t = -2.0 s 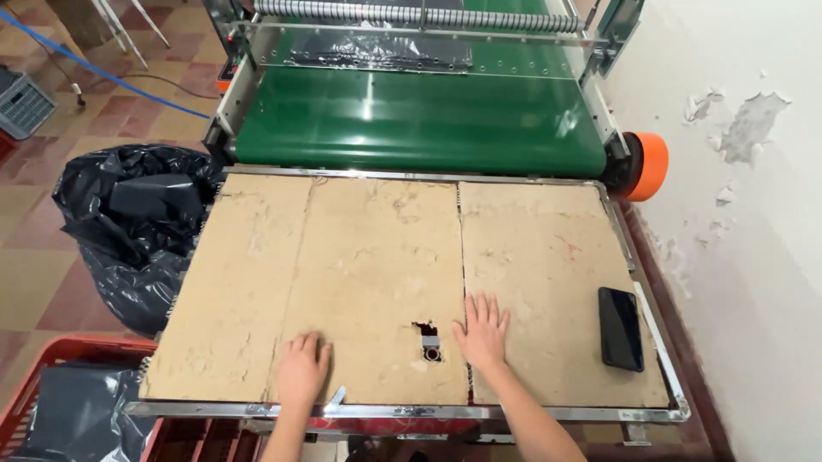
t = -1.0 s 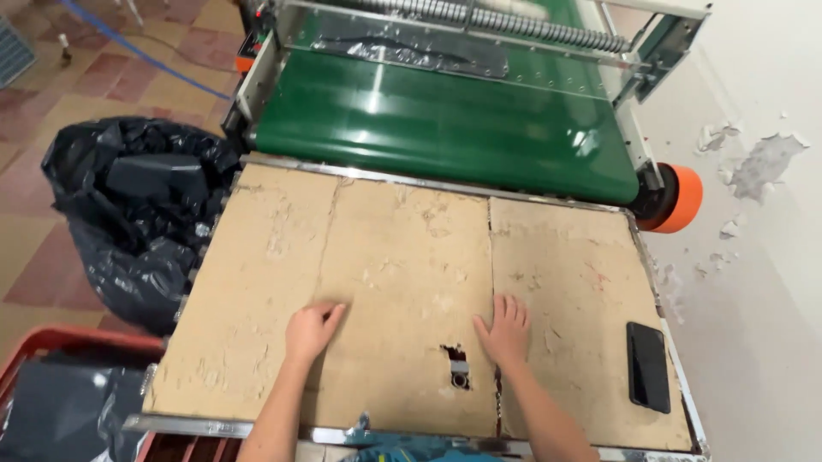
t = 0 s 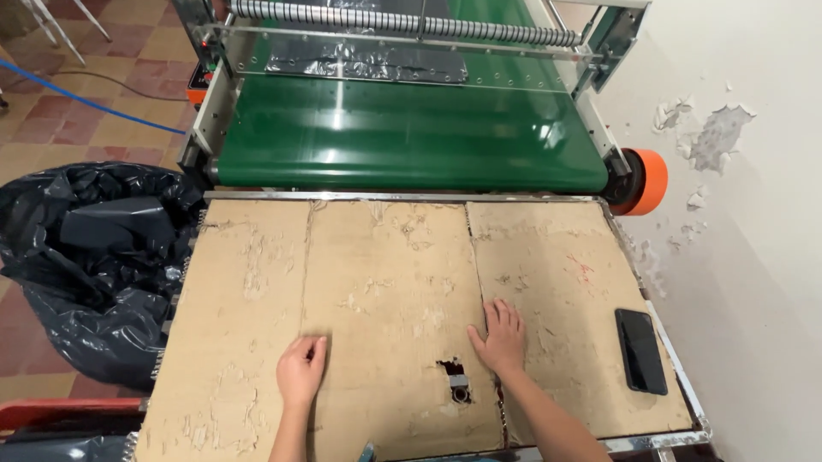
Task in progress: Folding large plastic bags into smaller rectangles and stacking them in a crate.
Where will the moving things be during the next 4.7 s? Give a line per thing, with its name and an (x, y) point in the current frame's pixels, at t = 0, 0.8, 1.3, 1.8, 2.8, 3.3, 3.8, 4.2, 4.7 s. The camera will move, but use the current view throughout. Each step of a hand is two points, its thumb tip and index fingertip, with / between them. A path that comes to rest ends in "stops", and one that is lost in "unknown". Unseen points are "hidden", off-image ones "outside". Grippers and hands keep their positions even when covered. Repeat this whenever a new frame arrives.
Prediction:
large black plastic bag: (369, 51) (369, 51) (369, 51) (369, 51) (355, 161) (335, 255) (391, 375) (362, 267) (353, 270)
left hand: (321, 340)/(322, 349) (338, 341)/(347, 339) unknown
right hand: (470, 326)/(485, 303) (468, 330)/(483, 307) (468, 327)/(483, 305) (468, 326)/(484, 304) (469, 326)/(483, 305) (504, 298)/(537, 273) outside (521, 278)/(528, 274) (529, 350)/(539, 348)

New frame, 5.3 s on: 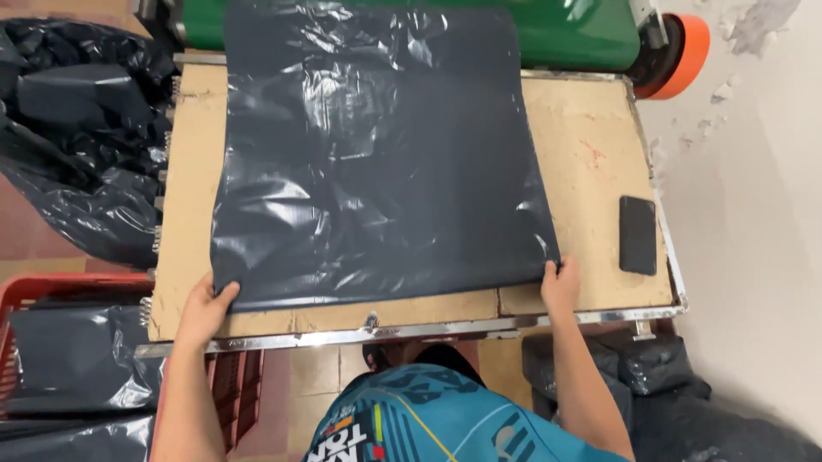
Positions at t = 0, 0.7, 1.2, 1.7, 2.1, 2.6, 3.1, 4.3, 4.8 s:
large black plastic bag: (379, 154) (393, 167) (383, 154) (389, 150) (387, 170) (381, 197) (389, 186) (396, 187) (397, 177)
left hand: (238, 281)/(233, 276) (341, 257)/(328, 225) (339, 153)/(319, 125) (361, 146)/(353, 124) (306, 144)/(296, 115) (197, 166)/(194, 146) (261, 150)/(265, 141) (276, 172)/(282, 155) (290, 160)/(291, 156)
right hand: (551, 263)/(556, 263) (427, 247)/(433, 213) (452, 107)/(468, 89) (487, 69)/(499, 59) (519, 151)/(515, 133) (538, 165)/(520, 162) (514, 150)/(508, 150) (520, 175)/(511, 172) (512, 176)/(506, 170)

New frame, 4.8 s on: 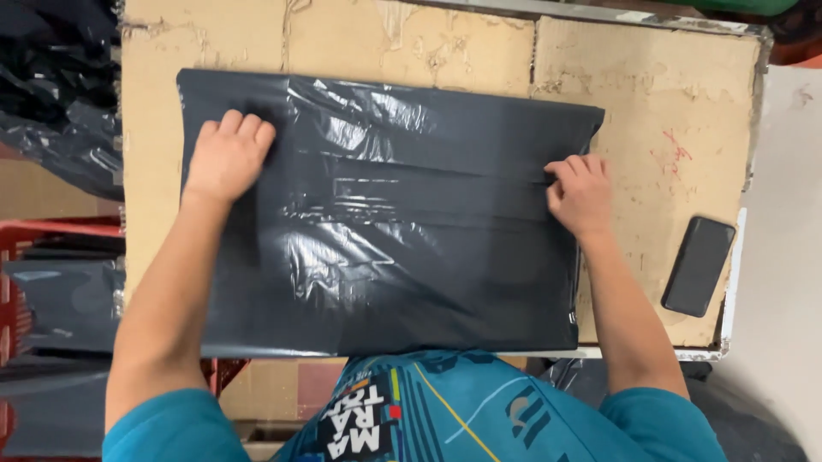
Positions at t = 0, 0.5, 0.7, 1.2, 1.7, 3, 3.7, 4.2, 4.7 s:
large black plastic bag: (388, 221) (384, 233) (379, 222) (393, 223) (392, 215) (396, 221) (454, 247) (484, 230) (480, 237)
left hand: (266, 139)/(267, 131) (294, 132)/(295, 108) (265, 95)/(262, 75) (209, 208)/(207, 209) (292, 306)/(278, 277) (296, 280)/(272, 233) (384, 219)/(387, 229) (396, 224)/(382, 232) (475, 170)/(456, 150)
right hand: (555, 179)/(547, 171) (504, 149)/(504, 133) (551, 113)/(548, 100) (608, 220)/(605, 219) (557, 264)/(555, 257) (487, 209)/(518, 171) (444, 317)/(445, 314) (466, 304)/(464, 298) (534, 289)/(543, 272)

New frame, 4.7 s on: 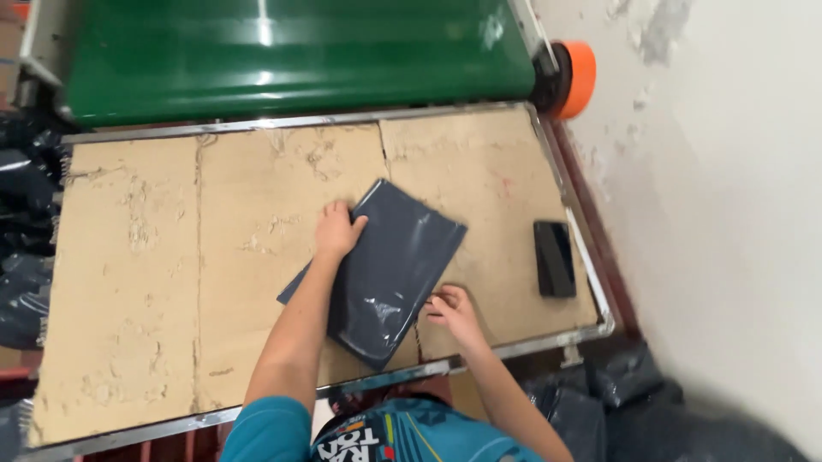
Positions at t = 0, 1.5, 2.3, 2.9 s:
large black plastic bag: (383, 272) outside outside outside
left hand: (365, 222)/(348, 212) outside outside outside
right hand: (434, 299)/(443, 289) outside outside outside

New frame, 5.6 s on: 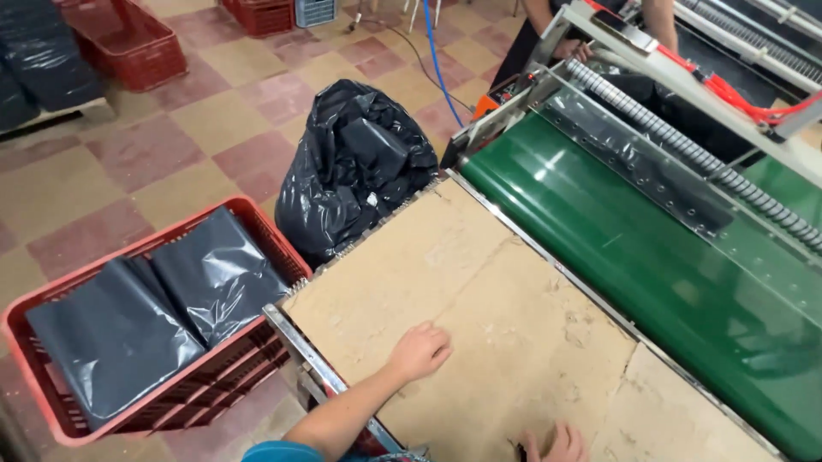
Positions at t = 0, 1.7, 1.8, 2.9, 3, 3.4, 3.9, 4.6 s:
large black plastic bag: (638, 164) (638, 164) (638, 164) (519, 361) (509, 369) (492, 387) (473, 362) (467, 349)
left hand: (452, 348)/(441, 351) (531, 295)/(526, 296) (550, 260)/(544, 264) (398, 424)/(402, 417) outside (312, 368)/(296, 358) (292, 343)/(290, 341) (274, 331)/(278, 327)
right hand: (526, 431)/(560, 421) (509, 402)/(526, 389) (509, 405)/(526, 391) unknown

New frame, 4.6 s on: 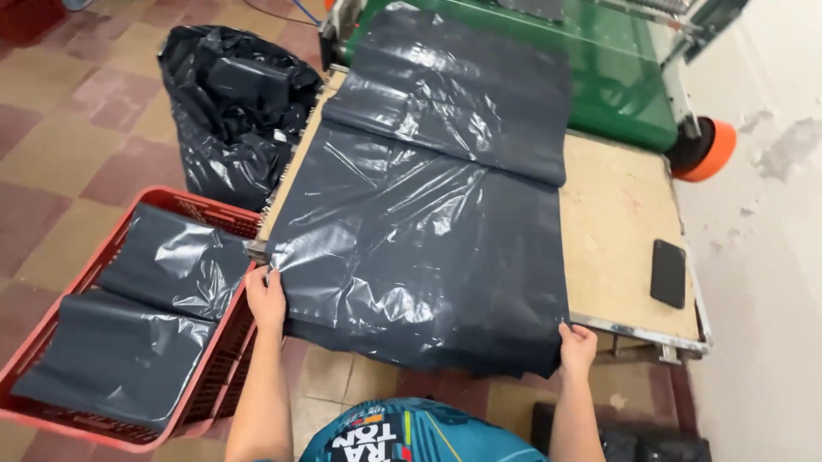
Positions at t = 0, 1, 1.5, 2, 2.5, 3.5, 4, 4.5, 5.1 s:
large black plastic bag: (430, 193) (450, 253) (469, 205) (469, 138) (463, 146) (454, 147) (416, 150) (455, 177) (471, 166)
left hand: (273, 271)/(273, 268) (294, 312)/(290, 306) (298, 188)/(303, 180) (342, 178)/(322, 189) (341, 213)/(317, 217) (340, 223)/(323, 223) (315, 213)/(310, 214) (310, 229)/(306, 235) (311, 243)/(305, 252)
right hand: (564, 323)/(575, 326) (619, 332)/(614, 313) (669, 195)/(640, 183) (588, 246)/(590, 264) (588, 268)/(582, 268) unknown

